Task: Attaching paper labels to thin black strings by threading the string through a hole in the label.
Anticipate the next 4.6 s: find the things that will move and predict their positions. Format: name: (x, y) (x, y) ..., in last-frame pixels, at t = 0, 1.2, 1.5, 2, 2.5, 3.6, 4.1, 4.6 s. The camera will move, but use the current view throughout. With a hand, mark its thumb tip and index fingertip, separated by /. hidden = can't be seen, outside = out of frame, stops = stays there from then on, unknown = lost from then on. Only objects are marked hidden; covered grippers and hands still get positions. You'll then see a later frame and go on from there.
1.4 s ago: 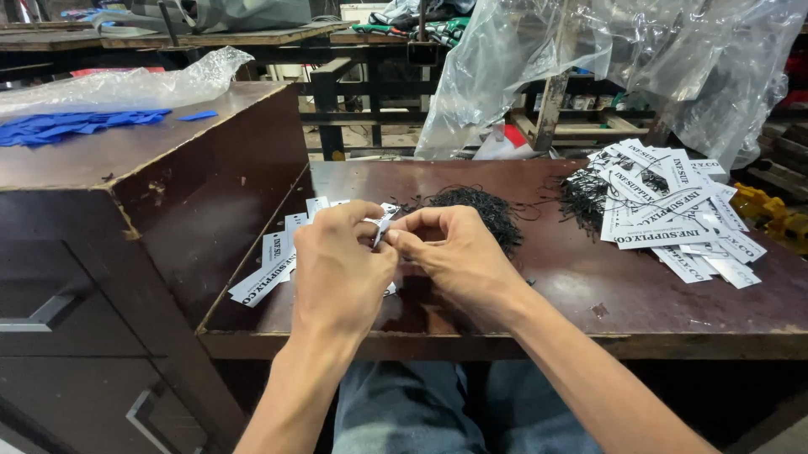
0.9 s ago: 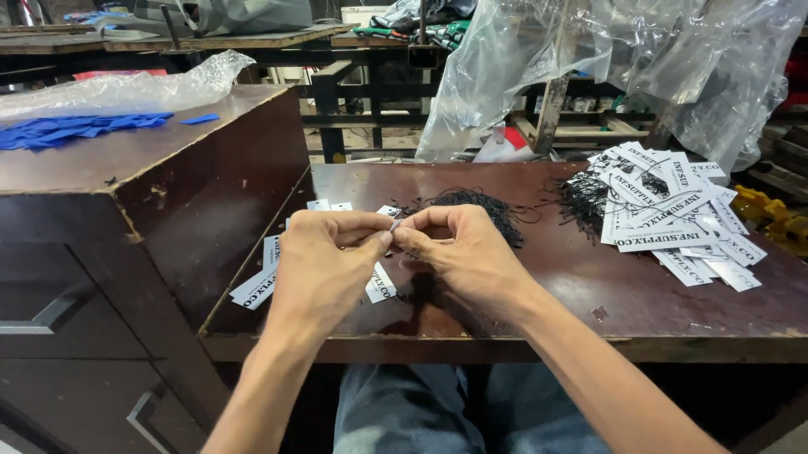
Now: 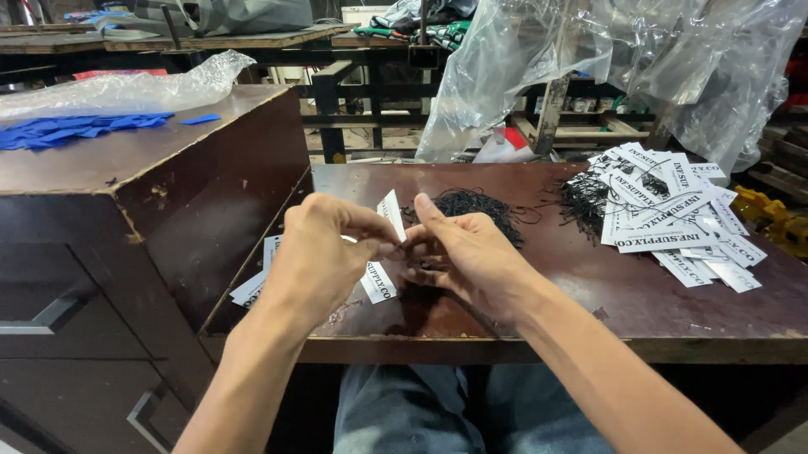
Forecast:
white printed paper label: (393, 216) (418, 228) (425, 223) (429, 222) (446, 209) (519, 173) (653, 148) (640, 163)
thin black string: hidden (378, 235) (377, 223) (361, 224) (367, 215) hidden hidden hidden
left hand: (384, 244)/(404, 232) (370, 237)/(379, 225) (362, 224)/(370, 209) (324, 216)/(326, 199) (305, 223)/(312, 203) (389, 234)/(397, 223) (382, 241)/(382, 235) (377, 238)/(382, 240)
right hand: (412, 198)/(393, 242) (444, 224)/(446, 229) (453, 219)/(452, 225) (457, 220)/(456, 225) (473, 211)/(473, 214) (538, 191)/(541, 191) (644, 171)/(644, 178) (644, 171)/(649, 177)

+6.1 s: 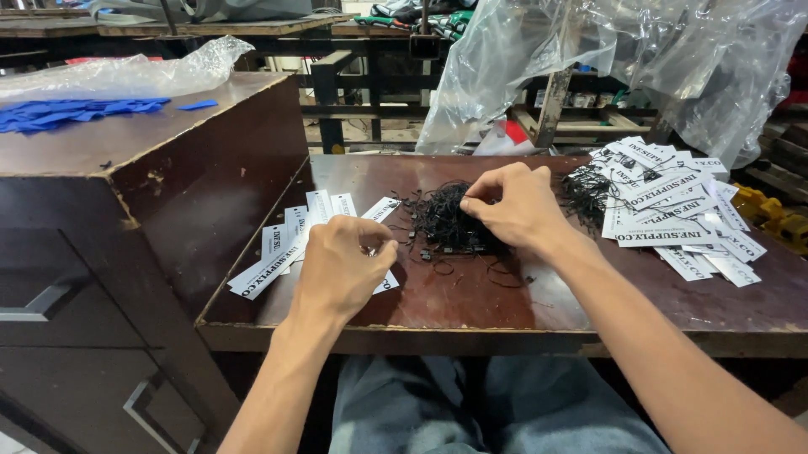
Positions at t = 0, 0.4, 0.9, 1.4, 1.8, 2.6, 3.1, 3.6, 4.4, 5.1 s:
tangled bundle of black strings: (460, 219) (469, 224) (474, 225) (462, 219) (459, 218) (441, 232) (454, 231) (449, 243) (475, 224) (482, 223)
thin black string: hidden hidden hidden hidden hidden hidden hidden (411, 205) (394, 201) (395, 216)
left hand: (389, 241)/(392, 236) (449, 217)/(448, 193) (446, 218)/(457, 207) (408, 190)/(408, 182) (404, 175)/(411, 174) (348, 129)/(347, 135) (416, 237)/(420, 224) (411, 190)/(423, 185) (342, 167)/(340, 154) (399, 195)/(390, 171)
right hand: (460, 206)/(465, 201) (460, 210)/(454, 203) (465, 217)/(455, 206) (491, 221)/(486, 211) (460, 209)/(455, 201) (427, 222)/(427, 217) (452, 183)/(447, 174) (424, 218)/(409, 201) (484, 212)/(480, 193) (409, 196)/(399, 199)

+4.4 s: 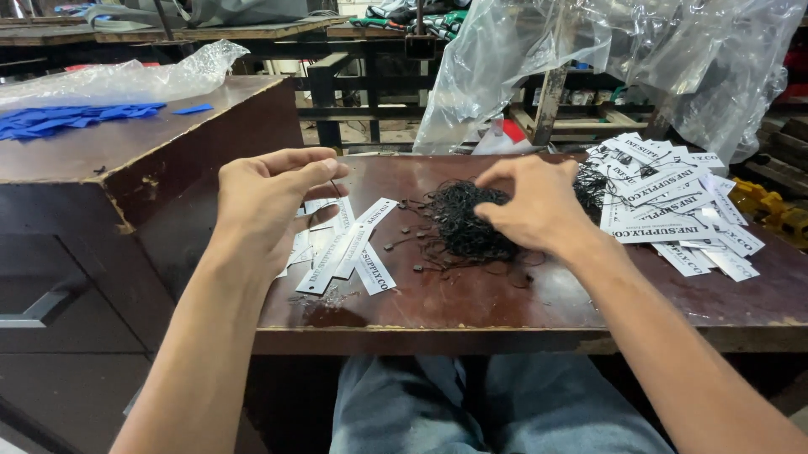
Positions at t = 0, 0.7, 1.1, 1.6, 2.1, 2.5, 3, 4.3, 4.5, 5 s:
white printed paper label: hidden hidden hidden hidden hidden hidden hidden (356, 191) (380, 218) (399, 237)
thin black string: (391, 201) (393, 215) hidden hidden hidden (430, 201) (426, 206) stops
left hand: (339, 167)/(336, 155) (396, 195)/(387, 171) (376, 234)/(371, 209) (358, 234)/(337, 211) (348, 237)/(343, 214) (360, 241)/(321, 178) (373, 250)/(351, 233) (357, 174)/(365, 160) (391, 194)/(394, 177) (415, 209)/(418, 191)
right hand: (482, 211)/(478, 191) (407, 195)/(396, 199) (465, 173)/(453, 179) (510, 119)/(502, 120) (449, 195)/(453, 183) (437, 204)/(438, 193) (436, 212)/(434, 201) (428, 214)/(428, 209) stops

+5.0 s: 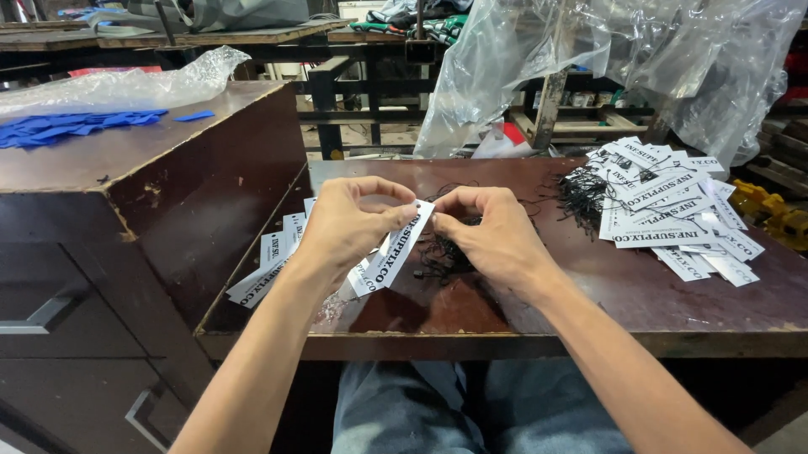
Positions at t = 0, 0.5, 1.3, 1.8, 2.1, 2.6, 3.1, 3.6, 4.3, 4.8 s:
white printed paper label: (400, 242) (413, 256) (388, 206) (418, 190) (434, 189) (453, 185) (479, 176) (541, 153) (672, 170) (690, 176)
thin black string: (428, 214) (432, 216) (389, 190) (362, 174) (359, 175) (363, 177) (427, 160) hidden hidden hidden
left hand: (416, 215)/(419, 197) (424, 228)/(422, 217) (362, 176)/(358, 172) (340, 184)/(342, 179) (321, 183)/(322, 178) (305, 188)/(305, 185) (314, 211)/(312, 207) (474, 258)/(467, 248) (366, 247)/(372, 262) (366, 253)/(375, 269)
right hand: (425, 221)/(425, 218) (421, 216)/(420, 217) (395, 249)/(398, 239) (444, 211)/(443, 198) (460, 205)/(460, 193) (478, 201)/(476, 191) (502, 196)/(504, 187) (559, 179)/(561, 171) (678, 195)/(695, 195) (686, 199)/(699, 208)

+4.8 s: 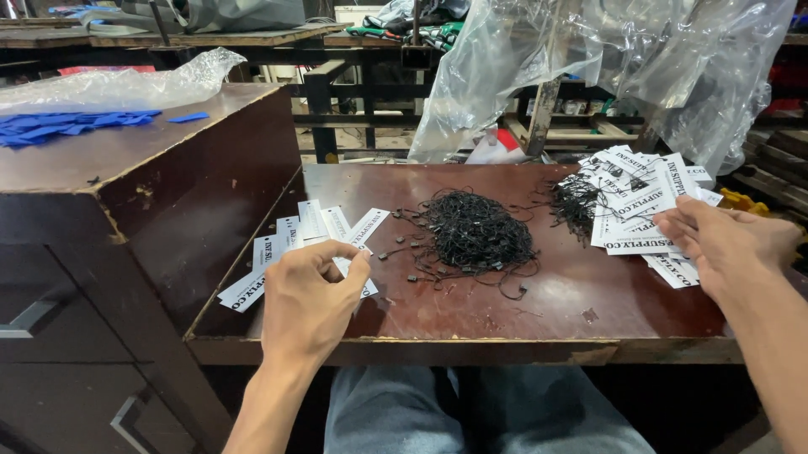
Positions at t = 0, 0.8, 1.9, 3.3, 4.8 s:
white printed paper label: (678, 184) (647, 212) stops
tangled bundle of black strings: (476, 232) (450, 230) (424, 240) stops
left hand: (360, 257)/(368, 273) (359, 252)/(360, 262) (276, 221)/(321, 243) (423, 201)/(409, 167) (301, 136)/(302, 133)
right hand: (674, 207)/(686, 216) (452, 212)/(454, 200) (430, 214)/(424, 207) (420, 185)/(410, 168) (438, 230)/(431, 217)

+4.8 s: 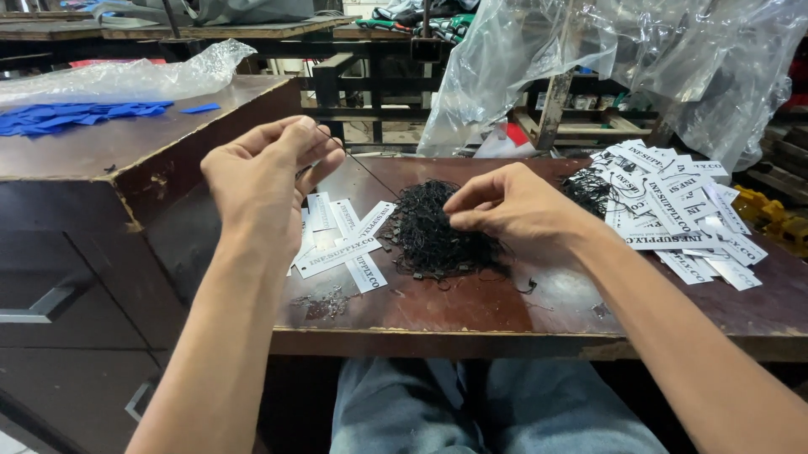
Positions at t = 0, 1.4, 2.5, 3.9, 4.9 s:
white printed paper label: (340, 257) (340, 257) hidden (341, 249) (349, 217)
thin black string: (364, 169) (297, 173) (403, 229) hidden (417, 220)
left hand: (314, 125)/(314, 123) (317, 131)/(313, 129) (424, 217)/(406, 204) (329, 266)/(325, 246) (353, 236)/(365, 220)
right hand: (450, 222)/(442, 209) (417, 241)/(419, 228) (411, 229)/(405, 218) (459, 170)/(445, 169) (419, 211)/(415, 208)

